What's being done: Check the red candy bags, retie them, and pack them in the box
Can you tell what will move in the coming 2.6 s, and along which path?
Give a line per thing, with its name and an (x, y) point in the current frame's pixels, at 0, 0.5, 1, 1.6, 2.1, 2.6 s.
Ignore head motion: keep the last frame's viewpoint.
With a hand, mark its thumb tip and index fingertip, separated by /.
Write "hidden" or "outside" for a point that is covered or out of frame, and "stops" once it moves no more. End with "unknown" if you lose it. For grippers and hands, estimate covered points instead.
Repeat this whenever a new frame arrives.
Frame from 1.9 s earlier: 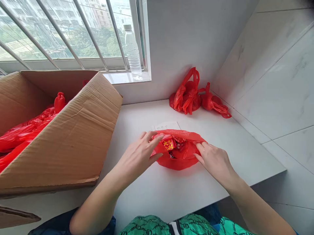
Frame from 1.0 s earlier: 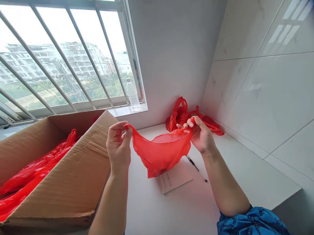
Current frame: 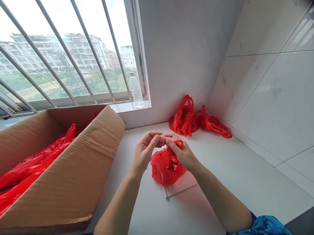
red plastic candy bag: (168, 166) (171, 162) (171, 163) (171, 167) (168, 160) (170, 168)
left hand: (163, 139)/(161, 140) (170, 144)/(169, 138) (165, 139)/(167, 140) (172, 148)/(174, 146) (148, 143)/(148, 142) (173, 166)/(170, 152)
right hand: (167, 141)/(159, 141) (177, 133)/(169, 136) (171, 148)/(169, 152) (174, 148)/(180, 150) (192, 160)/(200, 160) (178, 166)/(172, 148)

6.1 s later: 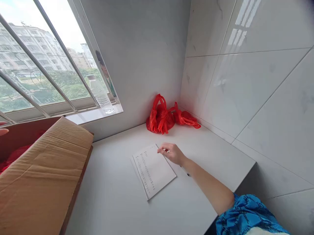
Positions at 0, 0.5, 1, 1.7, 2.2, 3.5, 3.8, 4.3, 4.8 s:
red plastic candy bag: (179, 117) (178, 118) (169, 135) (149, 167) (146, 167) (140, 170) (141, 174) (150, 168) (151, 169)
right hand: (159, 151)/(159, 155) (177, 128)/(178, 123) (174, 122)/(171, 123) (152, 168)/(153, 167) (151, 167)/(151, 164) (162, 162)/(160, 163) (150, 174)/(156, 173) (154, 168)/(154, 164) (155, 171)/(150, 163)

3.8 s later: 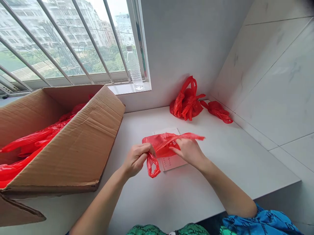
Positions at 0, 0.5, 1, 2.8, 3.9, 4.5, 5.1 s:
red plastic candy bag: (163, 145) (169, 144) (169, 144) (169, 141) stops
left hand: (148, 153)/(151, 160) (165, 147)/(161, 149) (162, 153)/(157, 145) (162, 146)/(162, 149) (163, 141)/(166, 130) (163, 140)/(162, 144) (158, 140)/(161, 139)
right hand: (170, 148)/(175, 149) (173, 144)/(174, 141) (173, 147)/(170, 139) (168, 139)/(173, 146) (170, 138)/(166, 137) (168, 139)/(169, 145) (173, 136)/(171, 137)

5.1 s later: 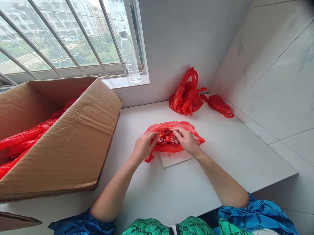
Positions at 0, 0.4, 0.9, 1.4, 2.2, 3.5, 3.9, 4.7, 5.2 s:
left hand: (158, 137)/(161, 135) (160, 144)/(160, 137) (159, 145)/(162, 138) (153, 139)/(159, 137) (155, 144)/(163, 140) (164, 138)/(165, 137) (163, 136)/(163, 138) (154, 156)/(154, 156) (120, 104)/(122, 96)
right hand: (174, 132)/(171, 133) (169, 141)/(166, 141) (172, 141)/(166, 136) (176, 133)/(170, 130) unknown

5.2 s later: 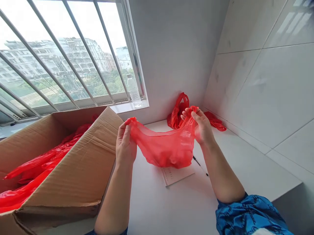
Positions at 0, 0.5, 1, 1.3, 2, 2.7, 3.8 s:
red plastic candy bag: (165, 148) (164, 155) (166, 157) (166, 159) (163, 159) (168, 162) (167, 166)
left hand: (130, 126)/(131, 120) (148, 133)/(163, 129) (161, 138)/(160, 129) (166, 143)/(167, 136) (144, 142)/(140, 137) (163, 159)/(164, 150) (164, 163)/(164, 156)
right hand: (193, 113)/(189, 110) (160, 145)/(161, 122) (168, 130)/(162, 130) (165, 140)/(165, 138) (191, 164)/(187, 159) (165, 161)/(164, 147) (166, 164)/(164, 156)

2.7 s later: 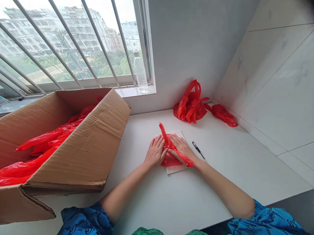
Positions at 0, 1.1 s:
right hand: (169, 151)/(168, 137) (169, 153)/(167, 145)

